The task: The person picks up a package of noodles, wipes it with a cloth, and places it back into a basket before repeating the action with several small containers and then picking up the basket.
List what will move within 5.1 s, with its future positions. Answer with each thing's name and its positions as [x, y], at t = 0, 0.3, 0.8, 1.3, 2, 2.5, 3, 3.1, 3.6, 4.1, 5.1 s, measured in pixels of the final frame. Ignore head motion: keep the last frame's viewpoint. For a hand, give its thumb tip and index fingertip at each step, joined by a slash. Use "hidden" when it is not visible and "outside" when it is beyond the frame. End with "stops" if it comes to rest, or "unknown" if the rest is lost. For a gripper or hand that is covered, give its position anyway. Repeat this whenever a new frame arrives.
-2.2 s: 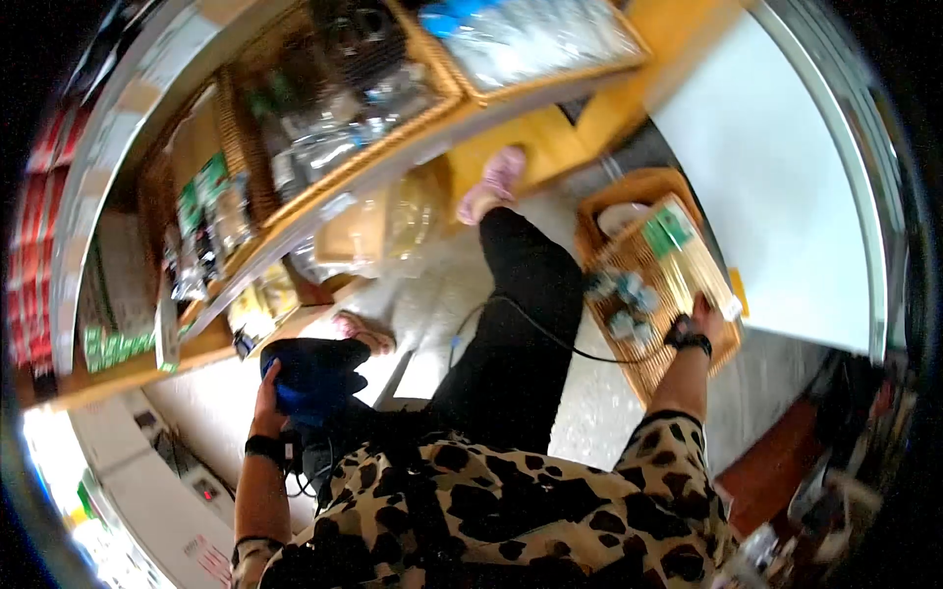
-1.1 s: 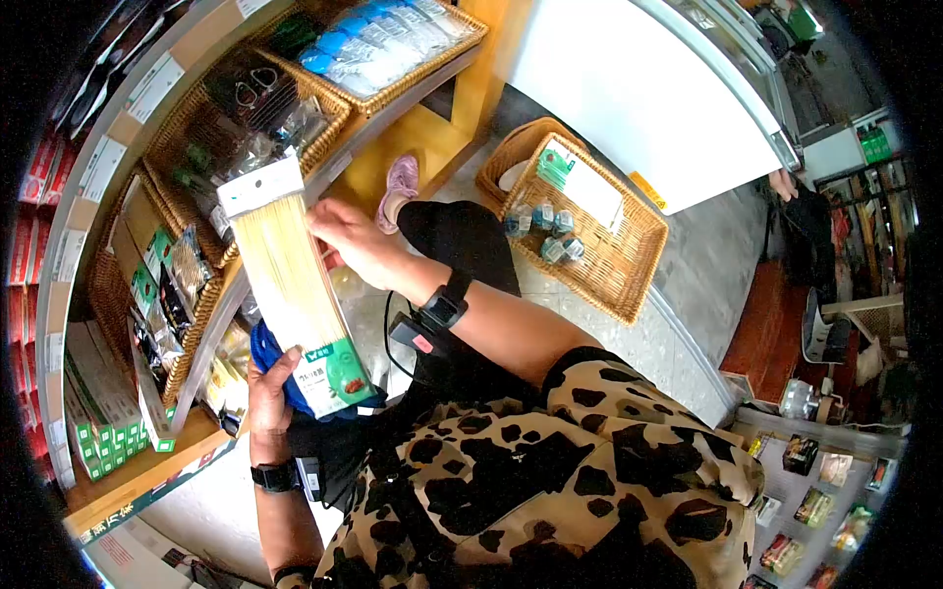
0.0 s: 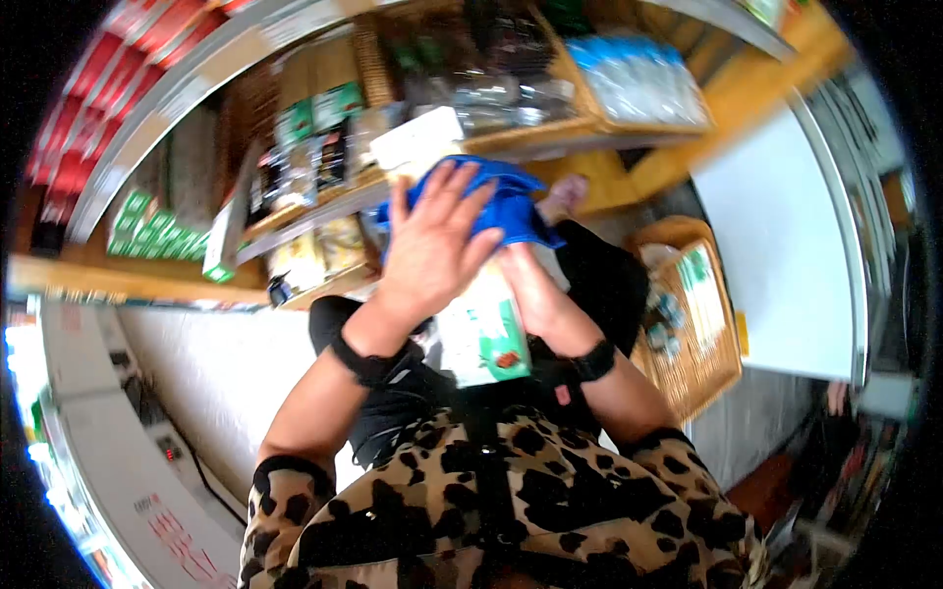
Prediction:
blue cloth: [498, 203] [413, 178] hidden hidden [377, 330] [405, 333] [345, 252] [352, 223] [370, 261] [346, 287] [338, 337]
noodle-like stick pack with green label: [460, 253] [439, 291] [411, 254] [374, 252] [398, 174] [450, 160] [490, 160] [493, 158] [454, 148] [376, 143] [314, 68]
left hand: [493, 232]/[485, 183] [421, 191]/[408, 165] [335, 188]/[385, 182] [279, 174]/[321, 164] [404, 255]/[419, 229] [424, 278]/[437, 260] [369, 243]/[368, 236] [397, 247]/[380, 224] [381, 225]/[380, 209] [342, 232]/[350, 211] [310, 310]/[324, 309]
right hand: [501, 233]/[457, 231] [449, 316]/[427, 277] [436, 294]/[419, 269] [436, 300]/[420, 284] [436, 214]/[432, 205] [455, 176]/[449, 165] [478, 174]/[461, 165] [478, 173]/[458, 164] [437, 195]/[435, 169] [390, 246]/[385, 216] [315, 74]/[318, 71]

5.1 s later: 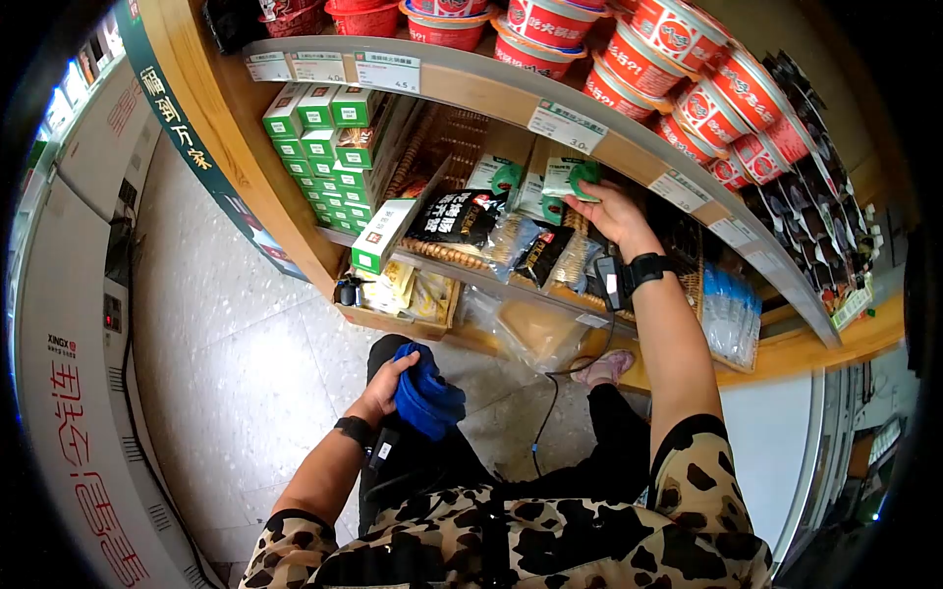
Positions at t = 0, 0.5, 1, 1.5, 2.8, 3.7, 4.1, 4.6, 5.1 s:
blue cloth: [427, 395] [426, 390] [427, 392] [431, 394] [476, 408] [480, 409] [515, 410] [655, 390] [598, 359]
noodle-like stick pack with green label: [569, 165] [552, 175] stops
noodle-like stick pack with green label: [669, 485] [669, 485] [669, 485] [669, 485] [669, 485] [673, 484] [699, 487] [681, 409] [613, 370]
left hand: [416, 354]/[427, 361] [414, 352]/[424, 355] [415, 354]/[426, 359] [418, 354]/[433, 359] [477, 379]/[471, 382] [485, 382]/[476, 387] [520, 384]/[519, 380] [668, 383]/[661, 369] [640, 355]/[637, 334]
right hand: [582, 181]/[580, 177] [559, 191]/[564, 182] [552, 197]/[562, 191] [659, 261]/[658, 261] [665, 504]/[661, 505] [675, 508]/[670, 506] [699, 511]/[700, 503] [726, 410]/[718, 393] [627, 396]/[624, 375]

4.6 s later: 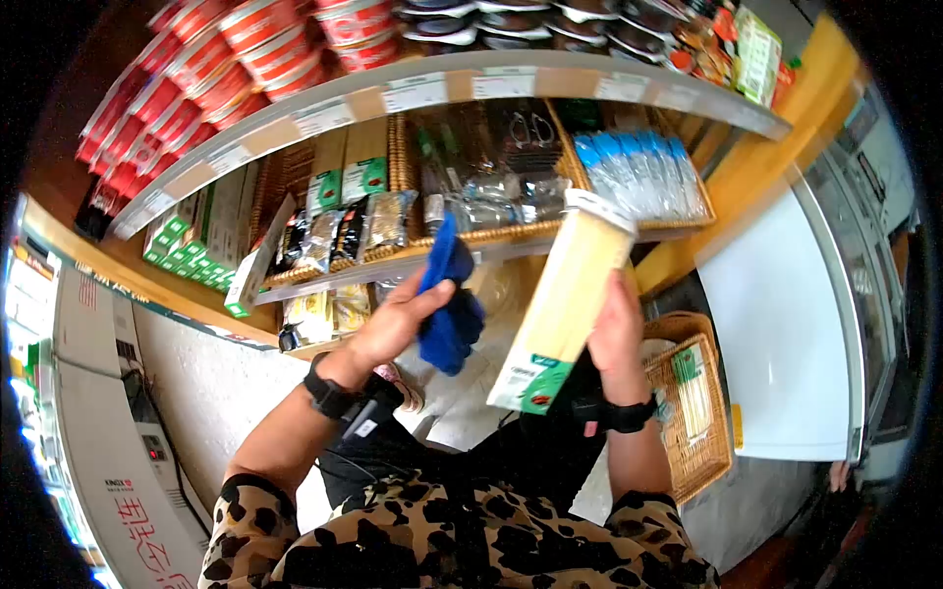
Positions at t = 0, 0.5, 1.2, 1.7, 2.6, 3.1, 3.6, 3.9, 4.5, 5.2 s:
blue cloth: [448, 299] [348, 297] [329, 293] [312, 262] [313, 290] [325, 352] [350, 370] [359, 347] [375, 309] [421, 223]
noodle-like stick pack with green label: [564, 303] [409, 299] [399, 326] [388, 340] [396, 338] [389, 319] [396, 284] [397, 287] [436, 278] [444, 304]
left hand: [446, 284]/[459, 272] [376, 273]/[382, 255] [394, 313]/[393, 271] [312, 236]/[325, 231] [337, 285]/[341, 278] [277, 244]/[330, 233] [370, 295]/[398, 283] [360, 282]/[396, 277] [399, 327]/[416, 316] [400, 316]/[436, 305]
right hand: [619, 277]/[599, 261] [417, 319]/[419, 299] [389, 359]/[386, 325] [394, 385]/[390, 348] [424, 360]/[434, 353] [403, 348]/[402, 334] [395, 312]/[409, 303] [379, 346]/[389, 300] [415, 314]/[415, 310] [433, 244]/[437, 210]

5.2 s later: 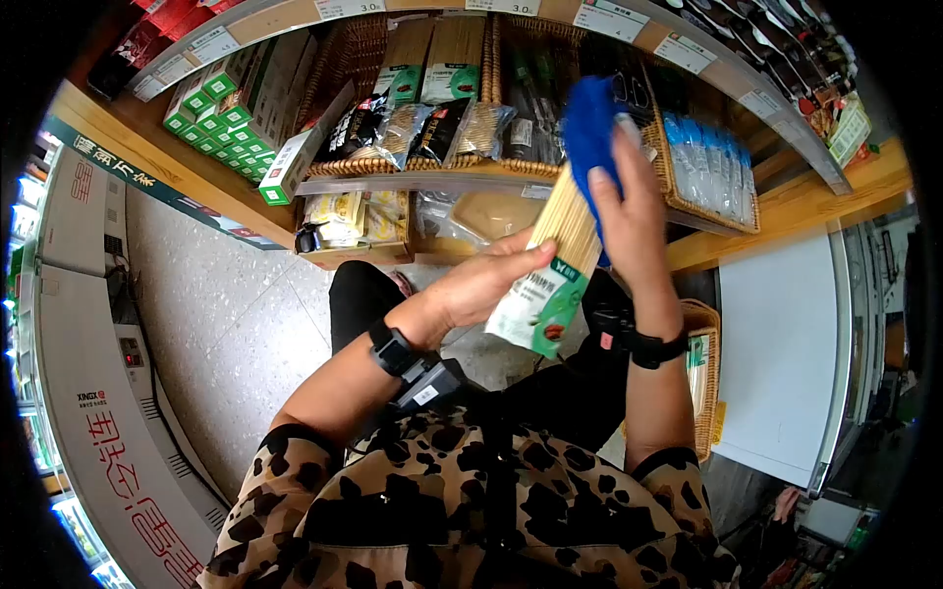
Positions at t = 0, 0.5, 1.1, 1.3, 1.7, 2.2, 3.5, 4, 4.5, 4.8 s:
blue cloth: [591, 147] [480, 263] [520, 261] [544, 269] [558, 251] [624, 160] [460, 361] [416, 303] [358, 308] [348, 307]
noodle-like stick pack with green label: [566, 236] [531, 151] [525, 154] [517, 154] [536, 187] [555, 202] [527, 226] [446, 176] [398, 46] [387, 40]
left hand: [545, 238]/[567, 235] [487, 167]/[534, 183] [492, 172]/[536, 184] [486, 169]/[540, 180] [526, 220]/[535, 206] [534, 244]/[546, 224] [515, 248]/[531, 234] [429, 221]/[448, 213] [334, 272]/[352, 275] [327, 274]/[342, 276]
right hand: [602, 173]/[609, 141] [508, 299]/[494, 266] [540, 280]/[552, 256] [560, 279]/[584, 239] [576, 252]/[575, 225] [629, 169]/[608, 158] [544, 256]/[549, 223] [504, 231]/[493, 217] [448, 55]/[445, 63] [412, 38]/[413, 40]

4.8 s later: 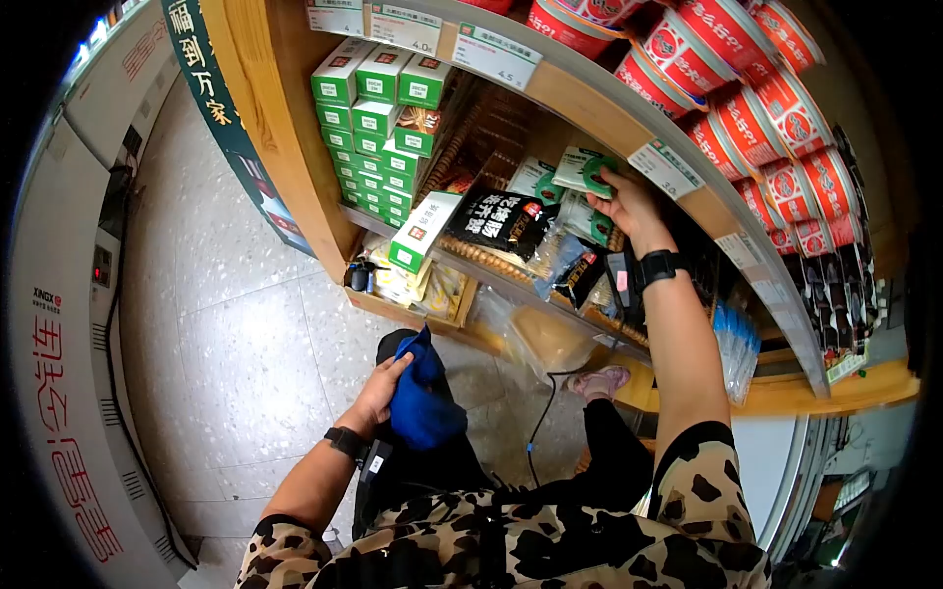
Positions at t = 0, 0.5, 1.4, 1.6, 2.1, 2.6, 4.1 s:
blue cloth: [421, 395] [420, 390] [424, 390] [425, 391] [426, 390] [428, 400] [494, 424]
noodle-like stick pack with green label: [589, 162] [549, 166] [541, 168] [545, 165] [544, 169] [553, 164] [553, 164]
left hand: [411, 354]/[421, 359] [408, 350]/[418, 355] [413, 351]/[422, 355] [412, 351]/[421, 355] [413, 350]/[422, 355] [414, 353]/[427, 363] [497, 403]/[489, 401]
right hand: [602, 168]/[598, 167] [559, 179]/[567, 162] [539, 174]/[542, 181] [544, 180]/[551, 183] [555, 197]/[547, 181] [700, 324]/[699, 323] [640, 527]/[632, 530]

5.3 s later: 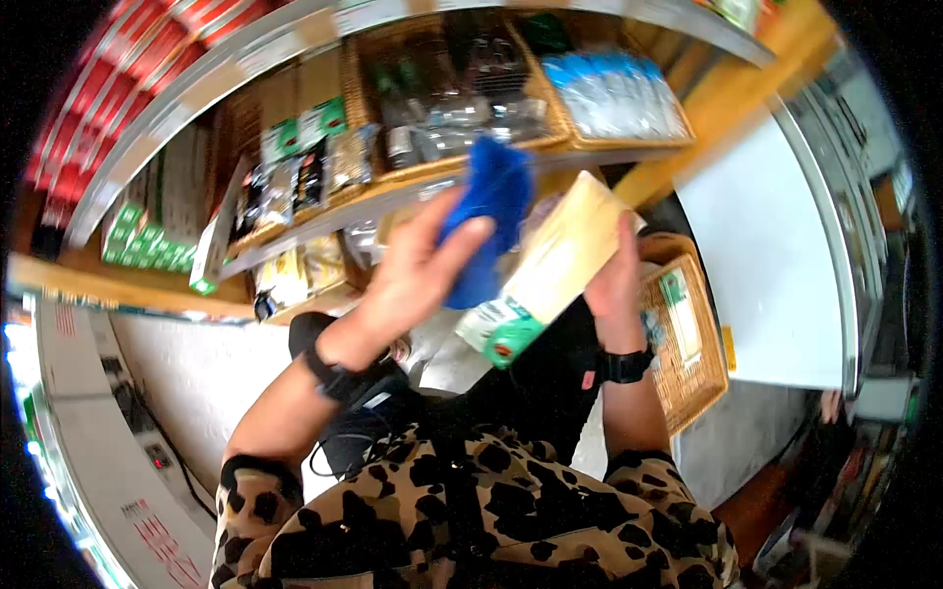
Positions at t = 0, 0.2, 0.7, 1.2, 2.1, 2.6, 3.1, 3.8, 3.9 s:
blue cloth: [489, 214] [475, 203] [447, 267] [419, 216] [393, 259] [382, 256] [383, 253] [433, 183] [481, 154]
noodle-like stick pack with green label: [548, 271] [473, 288] [496, 233] [489, 174] [540, 172] [463, 196] [451, 209] [498, 212] [503, 234]
left hand: [481, 225]/[479, 195] [491, 235]/[495, 187] [434, 324]/[452, 280] [428, 270]/[434, 218] [365, 209]/[410, 206] [376, 210]/[424, 219] [412, 246]/[392, 241] [433, 287]/[395, 230] [435, 305]/[405, 244]
right hand: [633, 215]/[596, 197] [527, 203]/[490, 184] [529, 160]/[487, 158] [494, 204]/[442, 196] [479, 204]/[479, 172] [432, 260]/[441, 224] [421, 257]/[430, 231] [501, 207]/[489, 181] [539, 190]/[523, 166]

